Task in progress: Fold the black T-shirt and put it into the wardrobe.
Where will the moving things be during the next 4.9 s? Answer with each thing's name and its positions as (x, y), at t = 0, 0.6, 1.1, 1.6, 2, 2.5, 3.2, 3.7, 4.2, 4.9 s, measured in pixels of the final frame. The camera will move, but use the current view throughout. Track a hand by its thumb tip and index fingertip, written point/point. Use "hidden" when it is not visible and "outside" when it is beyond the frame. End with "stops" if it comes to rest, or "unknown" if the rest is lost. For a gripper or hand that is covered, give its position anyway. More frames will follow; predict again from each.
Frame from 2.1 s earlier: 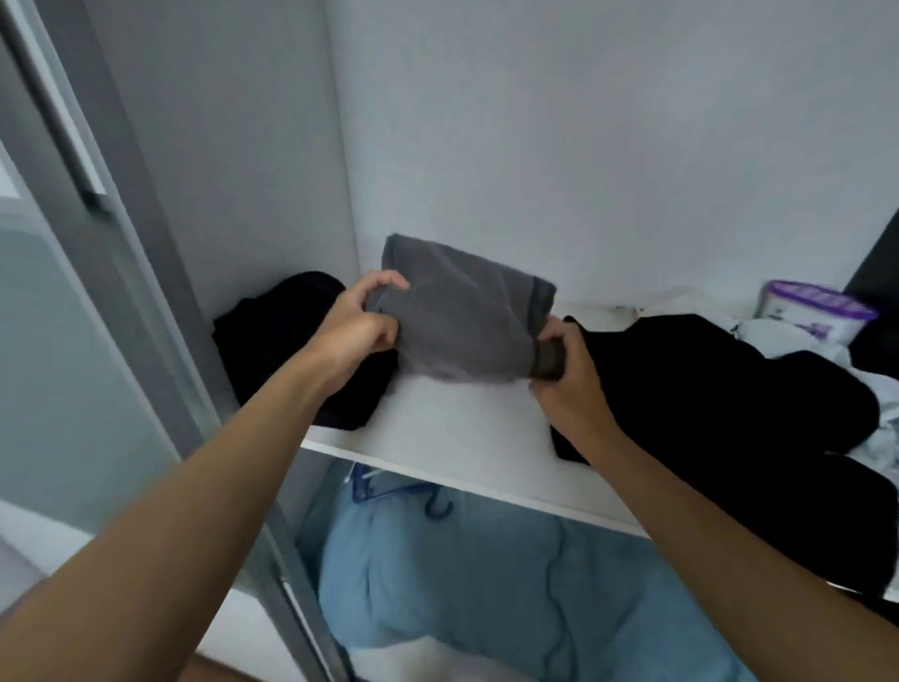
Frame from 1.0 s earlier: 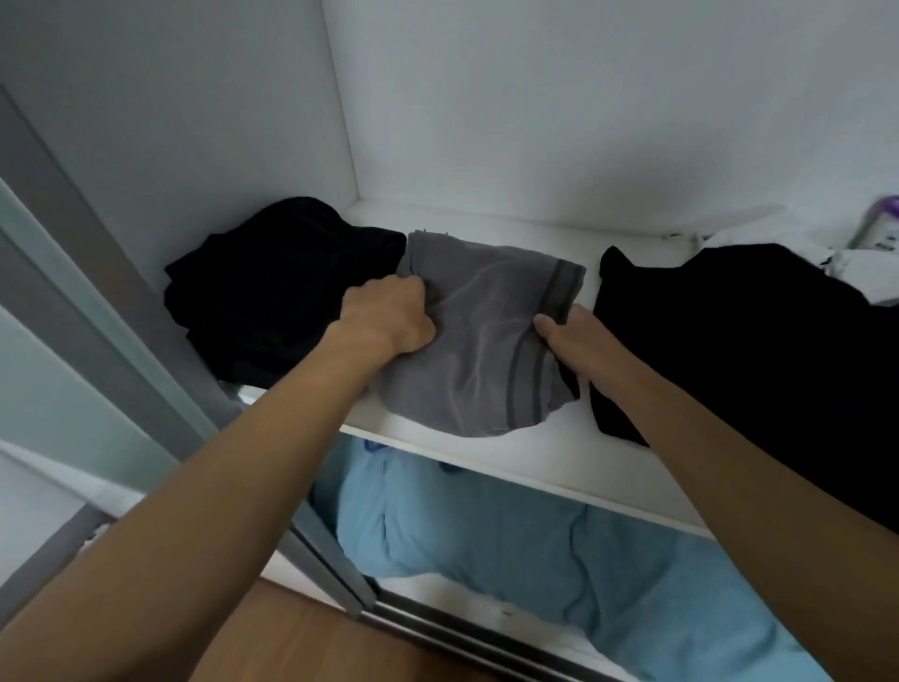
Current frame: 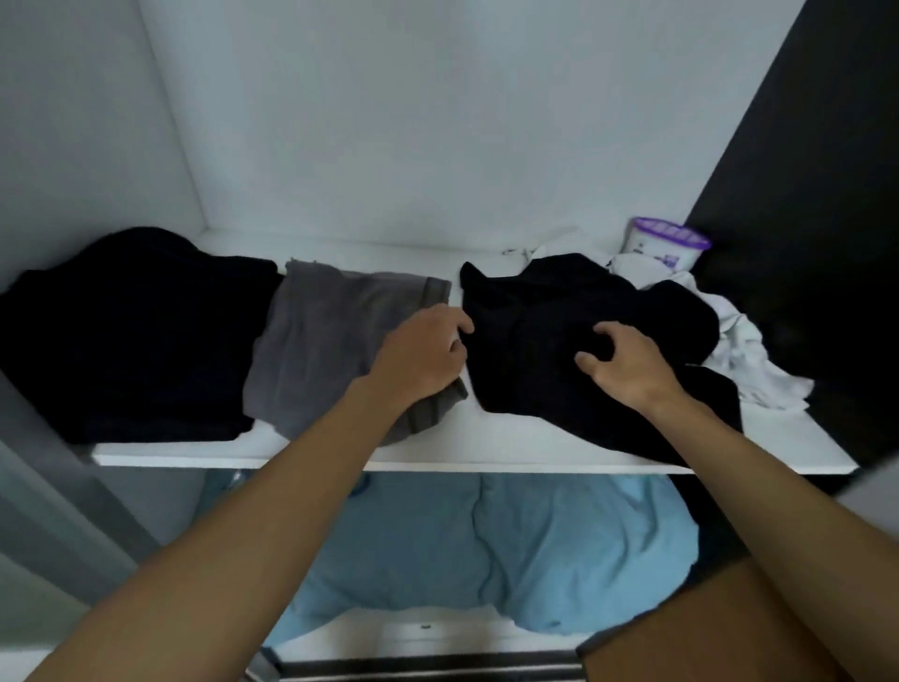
black T-shirt: (583, 345) (590, 352) (597, 382) (582, 450) (536, 591) outside outside outside outside outside
left hand: (458, 338)/(472, 325) (529, 347)/(544, 347) (615, 438)/(608, 442) (600, 473)/(601, 458) outside/(538, 655) outside/(530, 645) outside outside outside outside
right hand: (575, 358)/(595, 334) (635, 391)/(627, 386) (634, 398)/(624, 402) (679, 511)/(649, 510) (602, 612)/(594, 574) outside outside outside outside outside

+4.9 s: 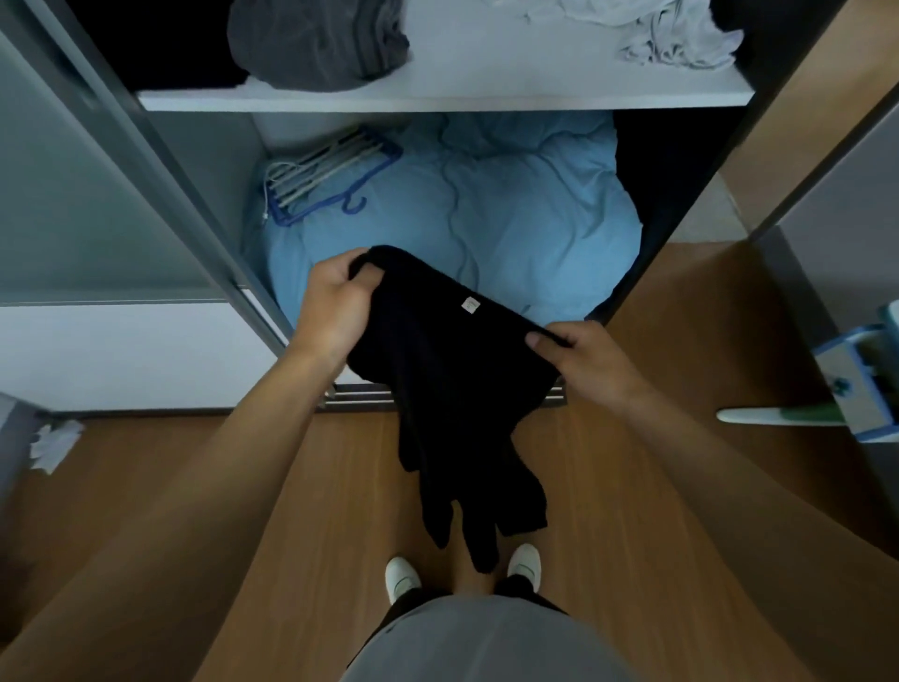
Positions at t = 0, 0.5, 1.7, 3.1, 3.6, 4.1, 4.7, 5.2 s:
black T-shirt: (457, 380) (431, 392) (455, 436) (455, 445) (458, 426) (466, 432) (483, 450) (471, 409)
left hand: (376, 269)/(398, 271) (318, 327)/(328, 339) (449, 363)/(441, 374) (447, 357)/(468, 364) (448, 366)/(453, 365) (472, 378)/(475, 377) (470, 387)/(469, 392) (423, 377)/(445, 377)
right hand: (526, 338)/(539, 365) (507, 360)/(506, 359) (460, 357)/(463, 366) (466, 368)/(481, 355) (473, 369)/(478, 367) (485, 374)/(488, 387) (508, 388)/(541, 403) (508, 382)/(502, 372)

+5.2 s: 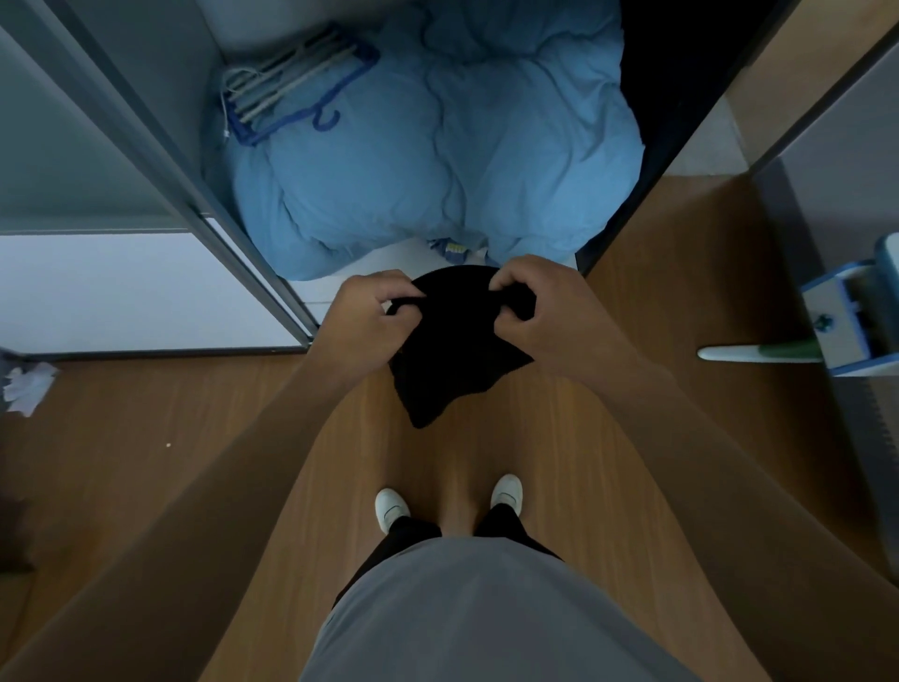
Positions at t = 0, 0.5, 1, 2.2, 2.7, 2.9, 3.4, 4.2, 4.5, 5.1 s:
black T-shirt: (457, 340) (443, 357) (456, 371) (436, 354) (475, 355) (479, 349) (476, 345) (455, 359) (457, 355) (468, 368)
left hand: (404, 306)/(429, 307) (415, 303)/(429, 309) (398, 354)/(412, 359) (406, 289)/(410, 306) (410, 305)/(418, 311) (422, 342)/(437, 332) (424, 342)/(421, 350) (357, 328)/(371, 318) (399, 358)/(402, 307) (393, 375)/(396, 364)
right hand: (497, 310)/(491, 299) (469, 279)/(493, 295) (456, 290)/(478, 296) (525, 289)/(510, 308) (440, 272)/(464, 296) (435, 274)/(463, 300) (443, 271)/(457, 292) (417, 295)/(425, 307) (422, 286)/(449, 310) (434, 308)/(451, 322)

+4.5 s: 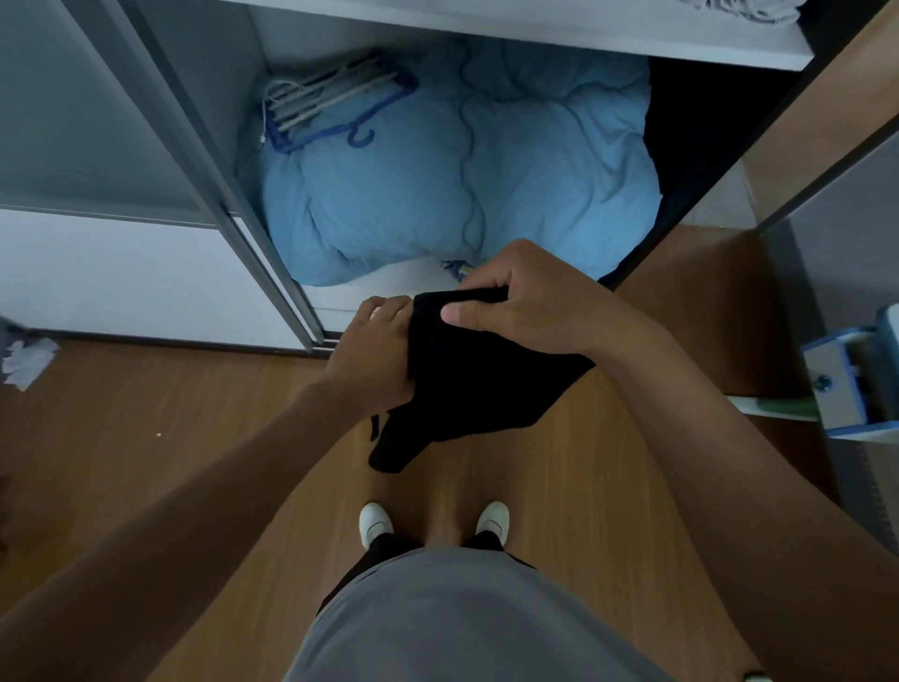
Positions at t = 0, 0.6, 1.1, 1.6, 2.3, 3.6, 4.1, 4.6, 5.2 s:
black T-shirt: (471, 377) (479, 391) (461, 403) (468, 404) (464, 387) (466, 426) (492, 433) (493, 408) (465, 386)
left hand: (412, 373)/(419, 325) (403, 390)/(406, 380) (383, 406)/(383, 397) (410, 404)/(424, 371) (369, 371)/(369, 359) (331, 321)/(356, 321) (407, 344)/(410, 352) (451, 397)/(454, 400) (455, 344)/(459, 336)
right hand: (449, 308)/(471, 334) (457, 331)/(470, 345) (457, 358)/(466, 374) (459, 348)/(462, 360) (486, 331)/(509, 349) (473, 409)/(452, 398) (460, 387)/(441, 387) (460, 343)/(456, 343) (540, 240)/(523, 263)

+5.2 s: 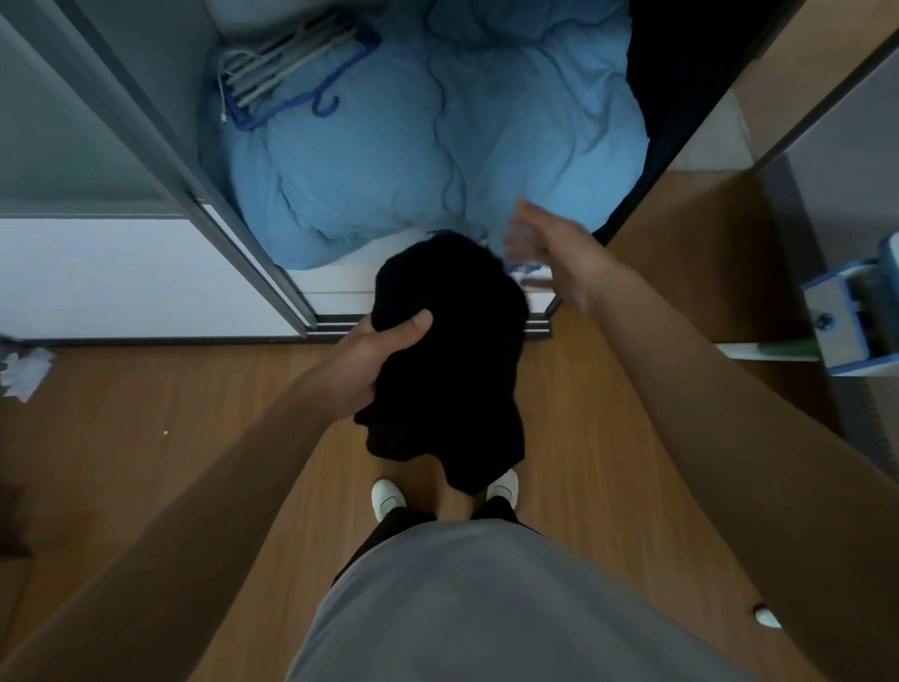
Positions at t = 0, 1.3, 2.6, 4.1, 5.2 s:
black T-shirt: (449, 359) (450, 381) (454, 375) (439, 350) (320, 255)
left hand: (433, 316)/(440, 307) (412, 338)/(424, 341) (406, 293)/(410, 284) (340, 255)/(386, 288) (221, 249)/(244, 200)
right hand: (515, 197)/(502, 224) (501, 284)/(476, 297) (485, 344)/(509, 343) (487, 295)/(484, 299) (396, 240)/(385, 239)

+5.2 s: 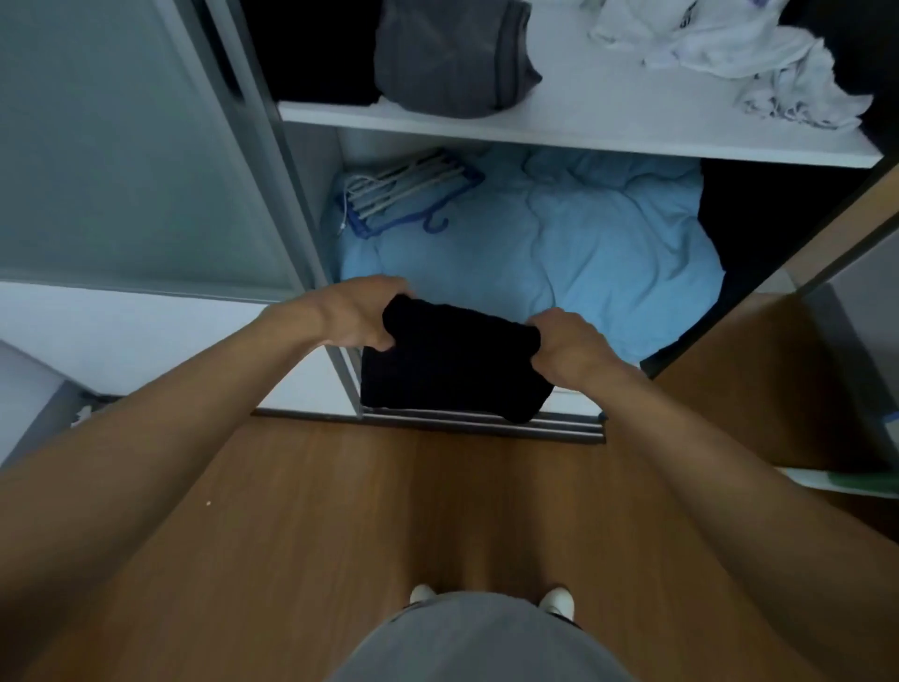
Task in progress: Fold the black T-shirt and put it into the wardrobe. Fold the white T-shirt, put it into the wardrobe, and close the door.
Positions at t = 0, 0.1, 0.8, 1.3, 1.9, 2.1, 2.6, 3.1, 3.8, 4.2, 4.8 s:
black T-shirt: (457, 359) (451, 327) outside (453, 23) (457, 44) (472, 43) (450, 35) stops
white T-shirt: (730, 53) (730, 53) (730, 53) (730, 53) (730, 53) (730, 53) (730, 53) (728, 57) (612, 213) (513, 305) (539, 331)
left hand: (391, 351)/(412, 311) (383, 309)/(392, 284) outside (394, 14)/(395, 13) (410, 12)/(394, 1) (430, 6)/outside (621, 41)/(629, 47) (723, 30)/(705, 76) (606, 193)/(622, 168) (468, 225)/(482, 227) (569, 271)/(589, 248)
right hand: (539, 355)/(527, 352) (531, 322)/(530, 321) outside (527, 30)/(511, 21) (519, 23)/(512, 20) (519, 30)/(514, 24) (719, 66)/(746, 36) (753, 52)/(746, 45) (686, 134)/(644, 158) (587, 264)/(576, 233) (591, 312)/(596, 256)

